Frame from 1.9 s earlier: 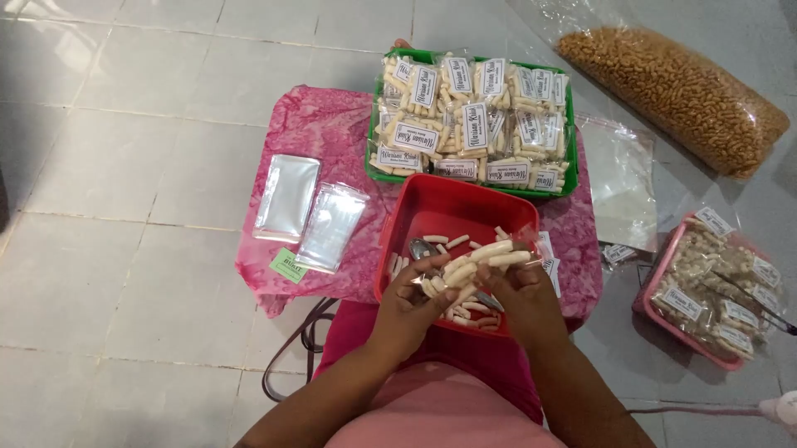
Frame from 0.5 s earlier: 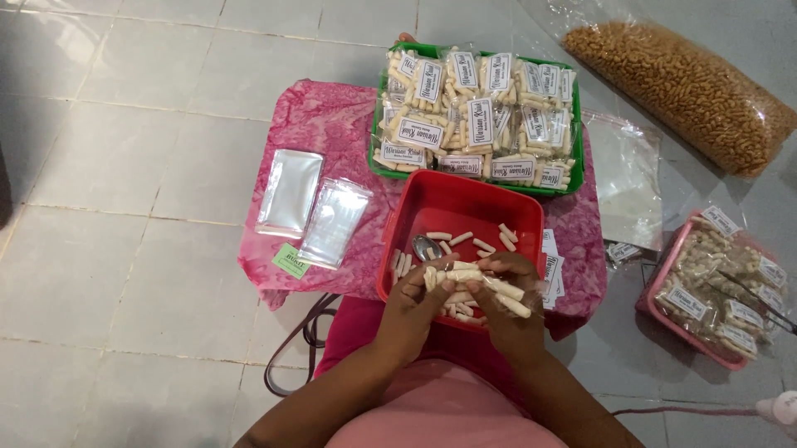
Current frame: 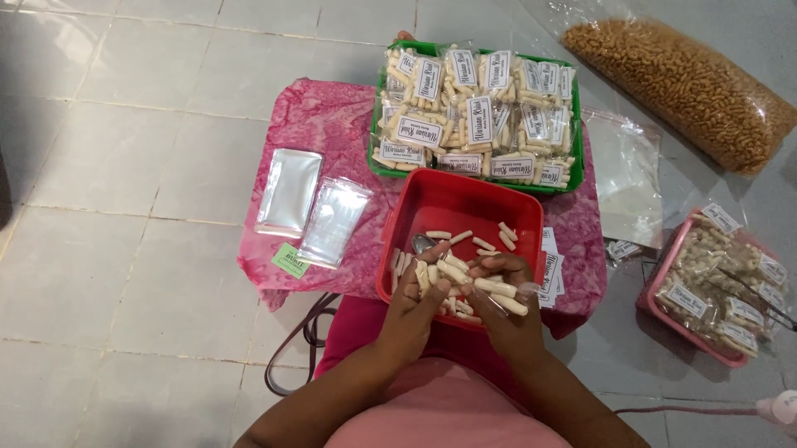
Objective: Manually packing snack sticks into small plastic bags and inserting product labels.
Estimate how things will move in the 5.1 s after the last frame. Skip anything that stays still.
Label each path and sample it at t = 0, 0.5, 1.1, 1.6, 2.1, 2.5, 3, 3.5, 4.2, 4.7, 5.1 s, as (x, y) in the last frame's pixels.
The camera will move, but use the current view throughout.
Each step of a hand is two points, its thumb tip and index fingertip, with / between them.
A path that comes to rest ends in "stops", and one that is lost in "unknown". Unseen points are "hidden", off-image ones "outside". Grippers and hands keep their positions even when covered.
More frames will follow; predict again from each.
small clear plastic bag of snack sticks: (468, 281) (468, 279) (472, 276) (477, 269) (463, 273) (478, 268) (472, 268) (472, 277) (468, 279) (478, 295) (454, 256)
left hand: (444, 281)/(442, 247) (444, 279)/(431, 237) (457, 286)/(458, 249) (456, 283)/(450, 267) (448, 274)/(445, 262) (461, 291)/(460, 267) (473, 307)/(471, 264) (471, 287)/(482, 266) (483, 297)/(481, 263) (473, 333)/(483, 323) (468, 304)/(479, 283)
right hand: (461, 288)/(485, 266) (467, 281)/(485, 241) (472, 278)/(487, 247) (478, 274)/(500, 235) (497, 273)/(507, 250) (514, 256)/(516, 233) (512, 249)/(501, 227) (502, 273)/(498, 243) (499, 261)/(487, 260) (504, 251)/(490, 242) (595, 227)/(584, 187)

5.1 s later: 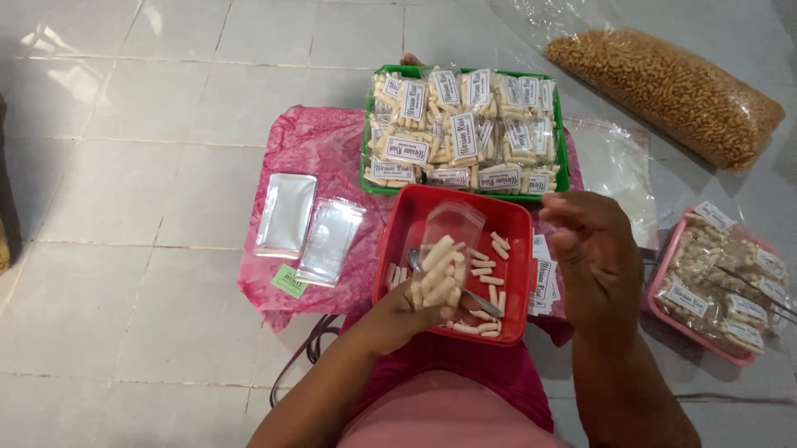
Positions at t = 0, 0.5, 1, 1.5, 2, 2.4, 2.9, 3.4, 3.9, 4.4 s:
small clear plastic bag of snack sticks: (442, 266) (453, 280) (456, 284) (452, 275) (346, 268) (355, 272) (358, 272) (364, 272) (387, 268) (399, 276)
metal spoon: (458, 290) (458, 290) (458, 290) (458, 290) (440, 284) (438, 278) (467, 260) (459, 264) (520, 227) (514, 192)
spoonful of white snack sticks: hidden hidden hidden hidden hidden hidden hidden (412, 292) (461, 247) (439, 224)
left hand: (457, 312)/(468, 292) (466, 318)/(474, 291) (450, 273)/(456, 257) (466, 303)/(455, 246) (358, 276)/(346, 244) (369, 289)/(354, 252) (371, 289)/(358, 259) (376, 292)/(362, 258) (391, 300)/(390, 271) (404, 312)/(403, 271)
right hand: (565, 232)/(555, 194) (478, 284)/(477, 245) (472, 283)/(474, 249) (477, 269)/(482, 242) (469, 318)/(464, 299) (472, 290)/(467, 279) (487, 249)/(486, 237) (482, 246)/(478, 239) (557, 214)/(559, 201) (549, 180)/(550, 163)

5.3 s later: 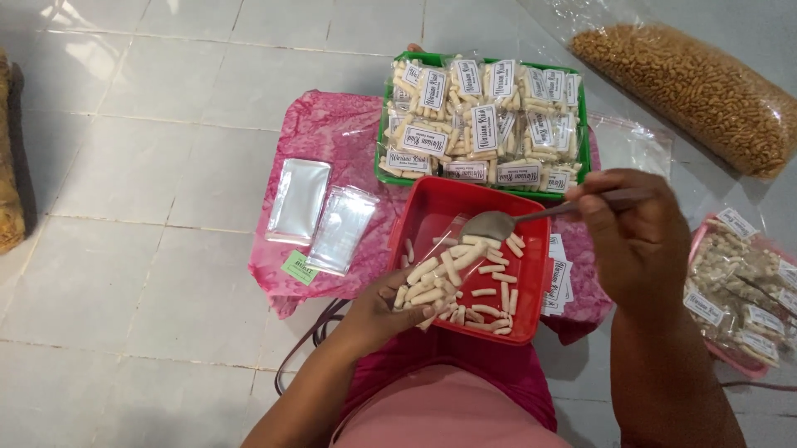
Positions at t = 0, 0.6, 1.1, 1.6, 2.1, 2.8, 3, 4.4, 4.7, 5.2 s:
small clear plastic bag of snack sticks: (431, 277) (427, 274) (428, 271) (434, 284) (436, 283) (439, 285) (443, 291) (421, 280) (419, 264) (474, 301)
metal spoon: (545, 213) (574, 214) (564, 242) (526, 254) (577, 247) (565, 231) (546, 233) (522, 270) (499, 329) (482, 269)
spoonful of white snack sticks: (466, 253) (443, 259) hidden hidden hidden hidden hidden hidden hidden hidden
left hand: (431, 315)/(439, 275) (418, 314)/(423, 272) (426, 312)/(430, 270) (438, 319)/(446, 278) (440, 320)/(451, 280) (443, 324)/(453, 283) (445, 325)/(453, 284) (437, 320)/(430, 288) (435, 302)/(434, 271) (477, 331)/(484, 308)
right hand: (589, 201)/(601, 183) (634, 185)/(642, 165) (610, 246)/(629, 235) (572, 252)/(583, 237) (625, 260)/(652, 248) (610, 229)/(625, 215) (593, 214)/(599, 199) (554, 284)/(550, 281) (522, 383)/(517, 361) (482, 312)/(487, 270)

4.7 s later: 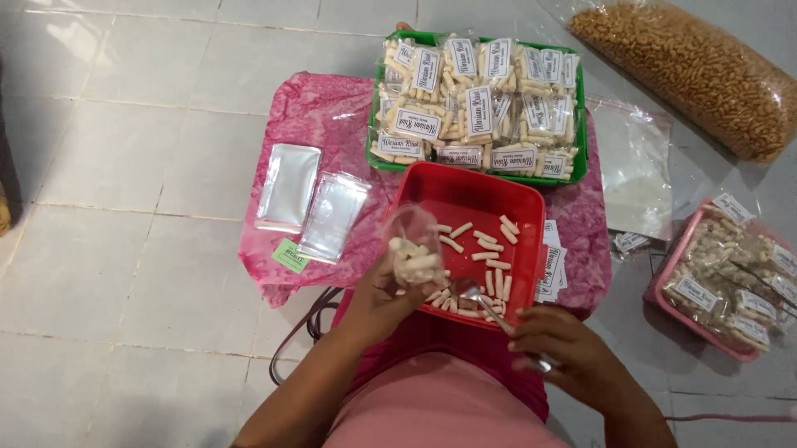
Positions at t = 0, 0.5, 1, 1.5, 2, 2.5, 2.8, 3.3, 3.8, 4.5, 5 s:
small clear plastic bag of snack sticks: (413, 254) (470, 291) (464, 287) (465, 279) (461, 274) (459, 272) (455, 279) (453, 296) (460, 299) (479, 293) (471, 264)
metal spoon: (496, 317) (477, 260) stops
left hand: (430, 292)/(429, 261) (472, 321)/(480, 297) (464, 317)/(468, 276) (463, 304)/(463, 266) (453, 295)/(457, 261) (461, 300)/(455, 252) (461, 300)/(458, 261) (455, 297)/(463, 281) (468, 336)/(475, 294) (437, 328)/(474, 259) (466, 297)/(447, 255)
right hand: (519, 371)/(514, 349) (477, 302)/(483, 259) (499, 270)/(499, 239) (517, 266)/(519, 219) (545, 260)/(554, 229) (496, 273)/(488, 243) (497, 284)/(487, 268) (489, 289)/(481, 274) (500, 290)/(490, 288) (529, 293)/(511, 283) (534, 298)/(541, 220)

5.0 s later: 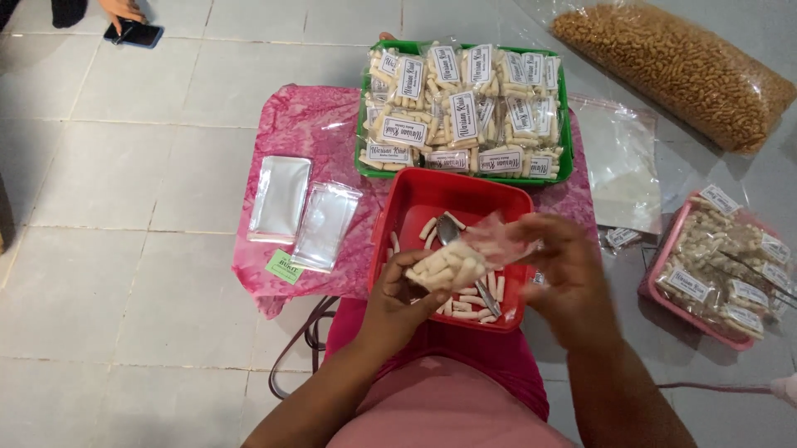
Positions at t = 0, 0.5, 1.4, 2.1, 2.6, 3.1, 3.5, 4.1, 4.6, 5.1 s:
small clear plastic bag of snack sticks: (456, 263) (460, 260) (402, 259) (414, 265) (429, 253) (414, 250) (412, 253) (423, 265) (427, 275) (433, 280)
white printed product label: hidden hidden (540, 266) (542, 250) (596, 252) (441, 302) (442, 294) (511, 204) (497, 190) (475, 258)
left hand: (453, 296)/(433, 254) (447, 291)/(436, 259) (390, 297)/(392, 260) (401, 300)/(400, 263) (411, 296)/(408, 259) (420, 304)/(406, 252) (425, 292)/(409, 253) (419, 296)/(413, 262) (421, 307)/(419, 271) (428, 303)/(425, 271)
right hand: (516, 295)/(521, 216) (500, 256)/(518, 213) (560, 262)/(565, 240) (554, 240)/(556, 231) (620, 244)/(621, 227) (454, 309)/(454, 265) (462, 309)/(468, 276) (539, 208)/(541, 181) (534, 182)/(523, 164) (507, 238)/(490, 231)

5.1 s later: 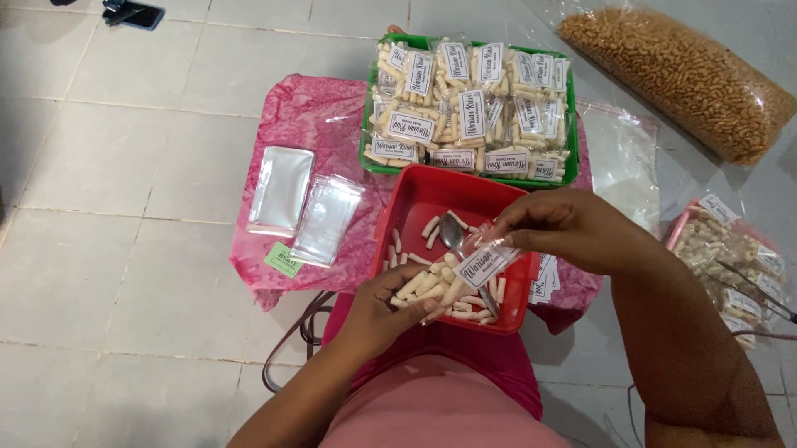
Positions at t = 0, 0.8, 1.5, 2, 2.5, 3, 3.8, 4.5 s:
small clear plastic bag of snack sticks: (442, 281) (447, 276) (447, 275) (453, 274) (456, 281) (456, 271) stops
white printed product label: (488, 261) (474, 262) (470, 271) (470, 274) (463, 286) (463, 273) (453, 283) (452, 281)
left hand: (437, 304)/(433, 272) (436, 299)/(436, 268) (440, 297)/(438, 271) (441, 313)/(439, 272) (448, 319)/(447, 270) (442, 301)/(433, 251) (412, 263)/(434, 249) (447, 298)/(430, 246)
right hand: (520, 243)/(503, 236) (532, 233)/(507, 239) (512, 262)/(495, 266) (502, 281)/(497, 259) (491, 287)/(487, 269) (505, 283)/(501, 261) (486, 283)/(485, 271) (493, 281)/(488, 268)

